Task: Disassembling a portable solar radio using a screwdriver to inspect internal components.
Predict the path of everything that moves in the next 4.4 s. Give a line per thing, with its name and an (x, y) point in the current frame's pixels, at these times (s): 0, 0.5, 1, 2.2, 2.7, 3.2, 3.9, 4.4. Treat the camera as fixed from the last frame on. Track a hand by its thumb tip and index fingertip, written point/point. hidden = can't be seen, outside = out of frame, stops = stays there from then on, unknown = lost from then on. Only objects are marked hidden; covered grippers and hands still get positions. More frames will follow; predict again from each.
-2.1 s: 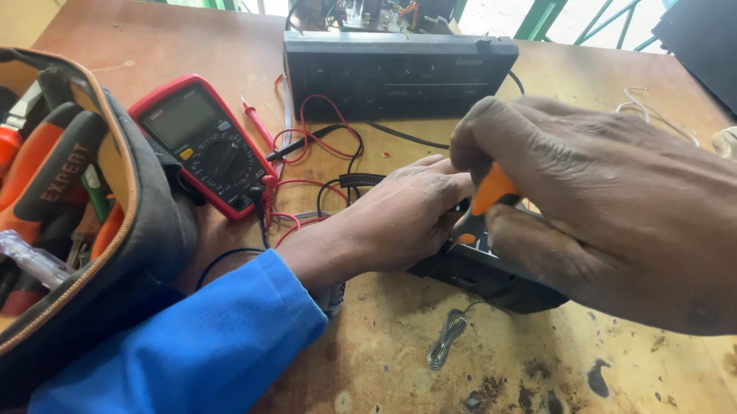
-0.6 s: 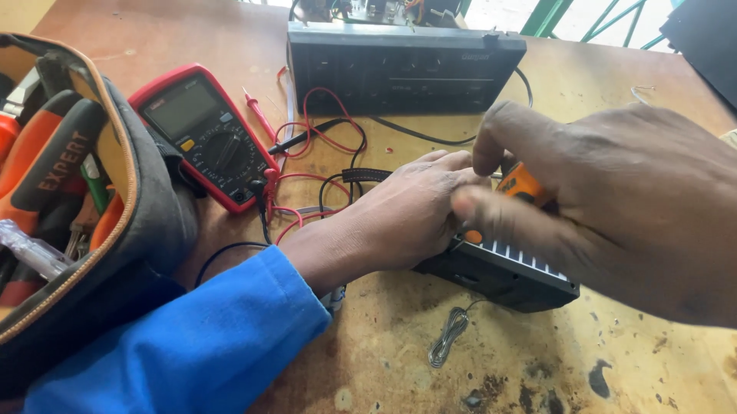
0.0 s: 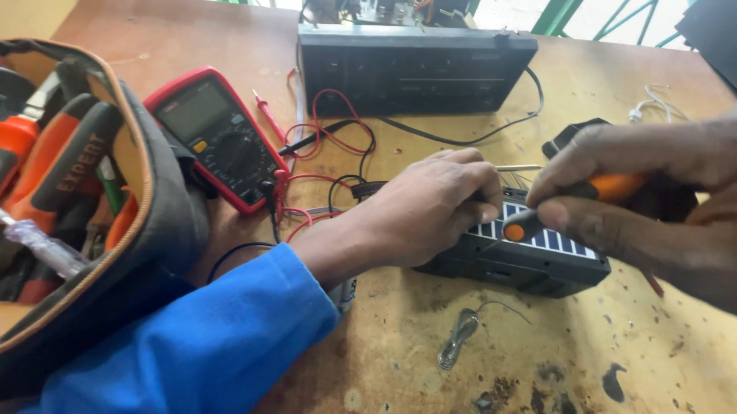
orange and gray screwdriver: (544, 204) (559, 211) (652, 246) (654, 257) (681, 250) (705, 280) (618, 263) (636, 238)
black portable solar radio: (512, 245) (510, 238) (526, 250) (532, 248) (535, 248) (519, 248) (512, 250) (525, 251)
left hand: (492, 210)/(491, 212) (494, 193)/(485, 197) (520, 228)/(510, 202) (518, 207)/(503, 186) (527, 242)/(515, 195) (503, 230)/(504, 200) (498, 256)/(503, 213) (499, 296)/(517, 218)

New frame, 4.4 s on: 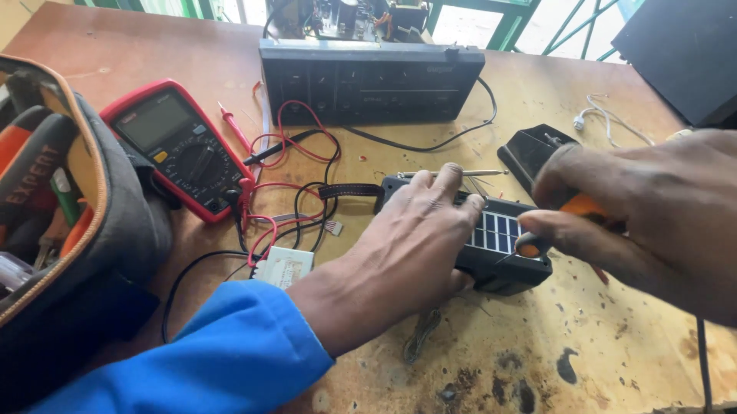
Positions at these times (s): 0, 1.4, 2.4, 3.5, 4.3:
orange and gray screwdriver: (567, 214) (543, 226) (563, 214) (559, 223) (545, 222)
black portable solar radio: (478, 236) (479, 235) (477, 231) (462, 229) (462, 227)
left hand: (457, 279)/(469, 205) (457, 276)/(458, 222) (472, 272)/(459, 212) (478, 275)/(447, 203) (451, 277)/(444, 194)
right hand: (529, 227)/(553, 218) (544, 207)/(544, 192) (573, 194)/(570, 186) (555, 194)/(558, 206) (548, 199)/(554, 187)

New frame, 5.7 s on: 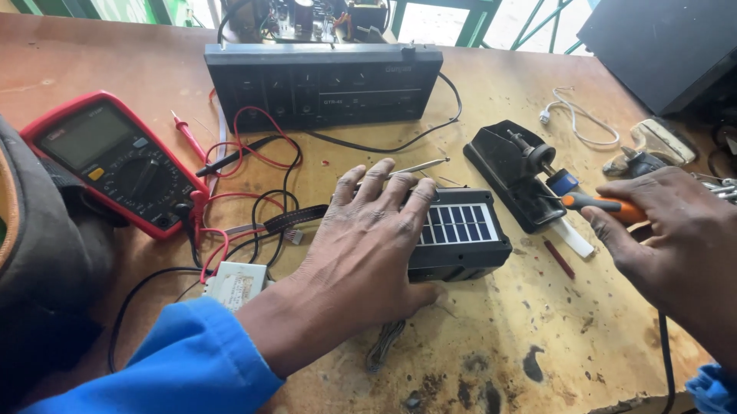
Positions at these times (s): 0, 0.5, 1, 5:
orange and gray screwdriver: (597, 205) (631, 198) (600, 210) hidden
left hand: (441, 291)/(431, 182) (462, 236)/(462, 192) (447, 231)/(449, 217) (460, 246)/(470, 238)
right hand: (587, 214)/(604, 188) (654, 207)/(668, 180) (626, 218)/(630, 183) unknown

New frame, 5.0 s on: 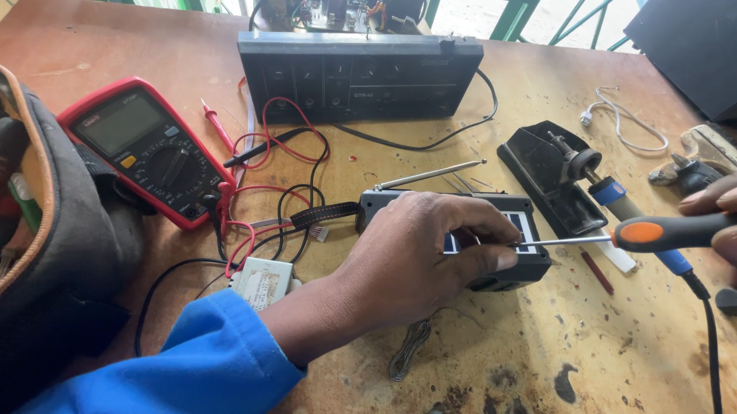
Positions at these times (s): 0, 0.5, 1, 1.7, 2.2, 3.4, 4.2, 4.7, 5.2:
orange and gray screwdriver: hidden hidden (659, 227) (620, 240) (627, 210) (615, 224) (619, 311) (619, 281) (619, 248)
black portable solar radio: (456, 241) (460, 240) (458, 241) (462, 245) (460, 245) (469, 240) (488, 244) (476, 233) (473, 230)
left hand: (508, 255)/(517, 246) (490, 277)/(501, 234) (490, 279)/(503, 238) (476, 286)/(503, 238) (477, 284)/(497, 240) (472, 291)/(476, 189) (454, 252)/(489, 193) (479, 265)/(483, 184) (463, 269)/(475, 183)

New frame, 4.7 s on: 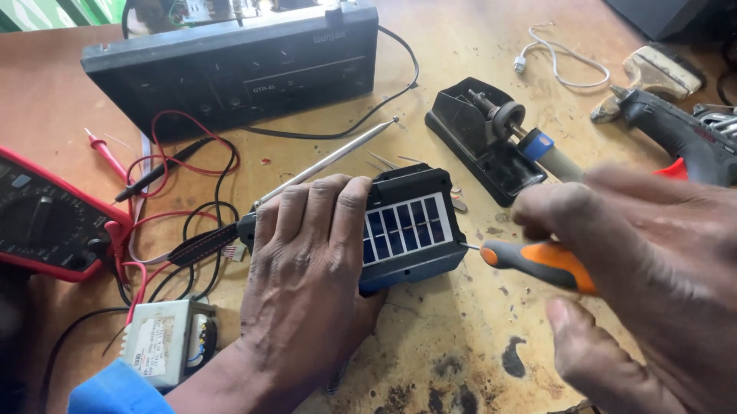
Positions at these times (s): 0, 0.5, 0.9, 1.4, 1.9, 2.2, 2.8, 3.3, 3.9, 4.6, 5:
orange and gray screwdriver: (522, 266) (510, 234) (497, 224) (506, 221) (477, 254) (470, 252) (443, 254) (454, 258) (433, 251) (447, 227) (430, 246)
black portable solar radio: (373, 237) (371, 234) (372, 235) (372, 235) (371, 230) (366, 232) (367, 232) (370, 238) (315, 252) (321, 245) (322, 250)
left hand: (388, 268)/(366, 184) (373, 275)/(358, 184) (358, 272)/(356, 189) (345, 275)/(350, 193) (354, 270)/(342, 190) (352, 270)/(339, 189) (350, 262)/(338, 188) (348, 261)/(341, 194) (305, 341)/(263, 191) (299, 337)/(255, 206) (296, 334)/(254, 225)

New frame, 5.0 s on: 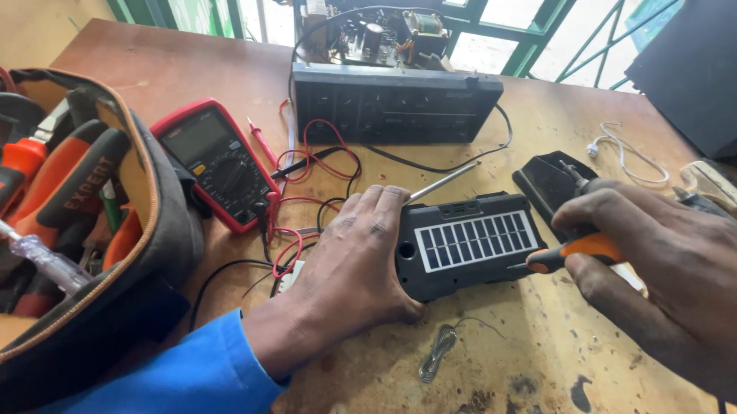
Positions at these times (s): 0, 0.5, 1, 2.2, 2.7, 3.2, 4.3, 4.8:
orange and gray screwdriver: (564, 256) (576, 259) (553, 266) (513, 320) (499, 335) (665, 258) hidden (616, 261)
black portable solar radio: (461, 246) (461, 246) (456, 240) (465, 242) (469, 243) (485, 260) (493, 271) (493, 274)
left hand: (421, 309)/(409, 215) (422, 315)/(405, 193) (421, 313)/(403, 180) (424, 277)/(425, 190) (418, 271)/(432, 189) (432, 314)/(438, 196) (514, 202)/(503, 181) (499, 214)/(505, 209)
right hand: (574, 258)/(566, 221) (550, 271)/(583, 245) (528, 276)/(550, 255) (514, 344)/(514, 290) (481, 338)/(508, 315) (667, 248)/(668, 251) unknown

